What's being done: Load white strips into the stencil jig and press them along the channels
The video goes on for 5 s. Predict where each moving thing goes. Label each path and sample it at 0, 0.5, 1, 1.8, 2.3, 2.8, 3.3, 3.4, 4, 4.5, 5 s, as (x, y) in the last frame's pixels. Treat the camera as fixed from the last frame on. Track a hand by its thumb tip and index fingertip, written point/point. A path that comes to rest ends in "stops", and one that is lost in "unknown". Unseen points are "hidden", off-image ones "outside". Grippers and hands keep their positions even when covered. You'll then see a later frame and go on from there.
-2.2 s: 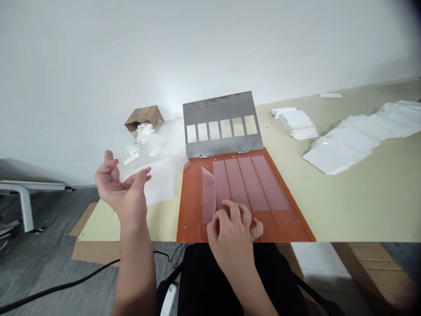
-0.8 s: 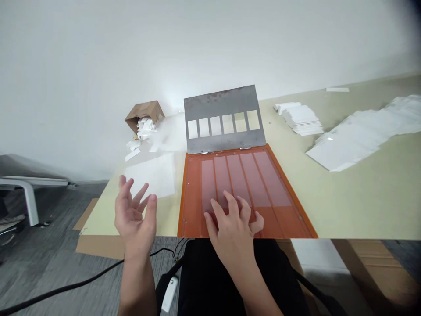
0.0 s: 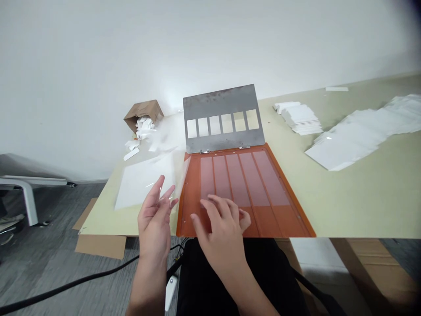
translucent film strip: (185, 174) (187, 183) (189, 180) (188, 172) (198, 175) (199, 173) (179, 190) (180, 187) (179, 203) (192, 190) (190, 191)
clear plastic backing sheet: (161, 177) (166, 178) (165, 176) (169, 168) (178, 172) (178, 173) (134, 187) (133, 187) (121, 184) (139, 128) (168, 123)
left hand: (171, 195)/(162, 180) (183, 199)/(174, 182) (184, 208)/(157, 184) (190, 213)/(153, 186) (191, 215)/(156, 185) (186, 212)/(152, 185) (155, 197)/(118, 184) (152, 196)/(116, 184) (131, 189)/(99, 174) (124, 126)/(108, 108) (169, 132)/(149, 119)
right hand: (197, 212)/(200, 203) (190, 211)/(192, 209) (193, 211)/(192, 209) (197, 218)/(189, 218) (193, 224)/(193, 219) (194, 217)/(191, 219) (186, 205)/(185, 209) (186, 205)/(185, 209) (200, 207)/(196, 210) (208, 212)/(206, 215) (199, 219)/(195, 212)

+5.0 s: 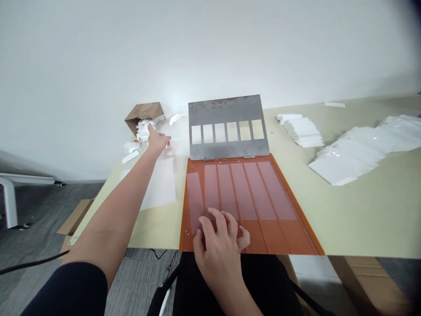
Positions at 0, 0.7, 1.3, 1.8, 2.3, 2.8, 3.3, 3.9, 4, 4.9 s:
hinged metal stencil lid: (228, 127) (228, 127) (228, 127) (228, 127) (227, 129) (229, 127) (233, 128) (234, 195) (235, 197) (231, 202)
translucent film strip: (195, 200) (194, 196) (192, 191) (194, 183) stops
clear plastic backing sheet: (172, 127) (165, 134) stops
left hand: (172, 136)/(153, 122) (181, 157)/(182, 149) (190, 168)/(185, 165) (191, 170)/(185, 167) (194, 176)/(184, 168) (194, 186)/(184, 173) (193, 184)/(177, 173) (191, 183)/(179, 174) (191, 185)/(179, 174) (191, 194)/(179, 176)
right hand: (204, 231)/(200, 224) (189, 231)/(191, 218) (186, 227)/(194, 208) (207, 213)/(207, 195) (214, 111)/(221, 101) (209, 96)/(222, 103) (218, 98)/(237, 84) (242, 220)/(229, 202) (241, 226)/(231, 204) (231, 236)/(238, 220)

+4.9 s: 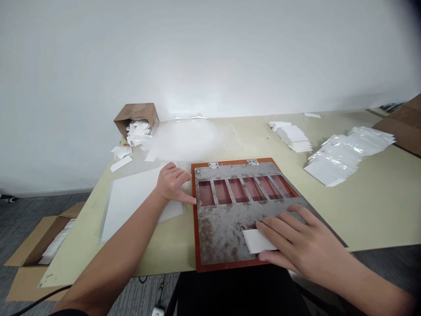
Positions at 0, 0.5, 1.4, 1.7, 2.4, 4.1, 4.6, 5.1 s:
pile of white strips: (295, 139) (295, 139) (295, 139) (295, 139) (295, 139) (287, 133) (286, 134) (259, 132)
left hand: (200, 203)/(184, 184) (199, 211)/(192, 185) (196, 195)/(192, 179) (194, 194)/(190, 179) (195, 194)/(189, 181) (197, 190)/(189, 181) stops
right hand: (260, 248)/(260, 228) (262, 250)/(264, 230) (250, 252)/(255, 232) (266, 226)/(269, 214) (302, 148)/(304, 141) (295, 142)/(286, 129) (298, 143)/(282, 132) (268, 141)/(256, 127)

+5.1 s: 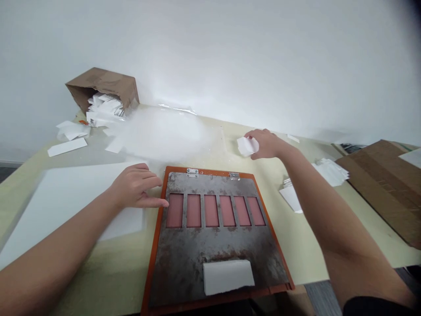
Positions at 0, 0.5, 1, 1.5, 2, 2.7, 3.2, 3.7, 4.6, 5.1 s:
pile of white strips: (247, 146) (239, 151) (236, 148) (235, 149) stops
small stack of white strips: hidden hidden hidden hidden (202, 166) (173, 175) (170, 172) (171, 176) stops
white rectangular strip: hidden hidden hidden hidden hidden hidden (175, 188) (173, 213) stops
left hand: (167, 203)/(158, 190) (169, 205)/(155, 192) (169, 204)/(157, 191) (169, 204)/(156, 191) (172, 188)/(173, 176) (167, 182)/(175, 168) (164, 178)/(173, 165) (165, 178)/(174, 168) stops
right hand: (253, 156)/(245, 139) (241, 158)/(239, 146) (242, 157)/(237, 152) (242, 158)/(237, 155) (203, 170)/(207, 164) (183, 180)/(175, 176) (186, 179)/(186, 177) (178, 197)/(178, 198) stops

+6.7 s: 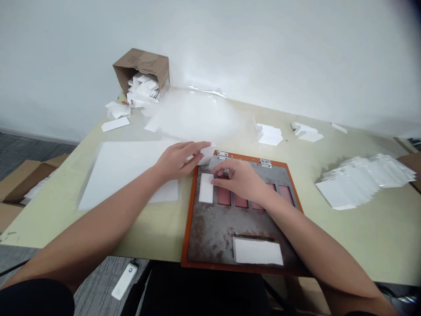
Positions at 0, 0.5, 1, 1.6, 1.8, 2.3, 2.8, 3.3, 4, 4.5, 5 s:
white rectangular strip: hidden hidden (216, 158) (226, 186) (226, 188) stops
right hand: (211, 180)/(211, 176) (224, 159)/(217, 152) (226, 160)/(222, 160) (230, 174)/(229, 174) (229, 177)/(228, 177) stops

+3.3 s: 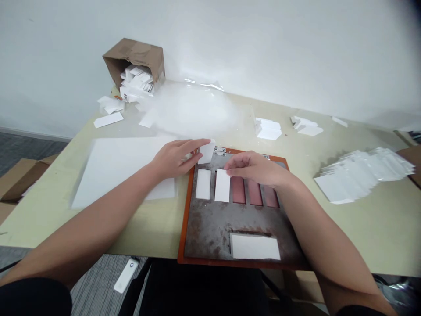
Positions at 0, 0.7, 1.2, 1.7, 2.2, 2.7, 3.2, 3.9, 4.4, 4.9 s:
small stack of white strips: (207, 152) (207, 151) (207, 152) (207, 152) (207, 151) (207, 152) (208, 152) (208, 155) (209, 153) (227, 145)
white rectangular strip: hidden hidden hidden hidden hidden hidden hidden hidden (214, 157) (246, 180)
left hand: (200, 154)/(210, 143) (200, 154)/(209, 144) (200, 154)/(210, 144) (200, 155)/(210, 144) (200, 155)/(209, 143) (200, 156)/(210, 145) (200, 156)/(212, 146) (206, 171)/(213, 147) (204, 151)/(209, 144) (224, 145)/(229, 135)
right hand: (226, 173)/(226, 174) (226, 172)/(225, 174) (226, 173)/(225, 172) (224, 173)/(226, 175) (224, 174)/(229, 176) (221, 178)/(224, 178) (220, 172)/(219, 169) (223, 159)/(215, 144) (224, 160)/(219, 160) (256, 169)/(248, 167)

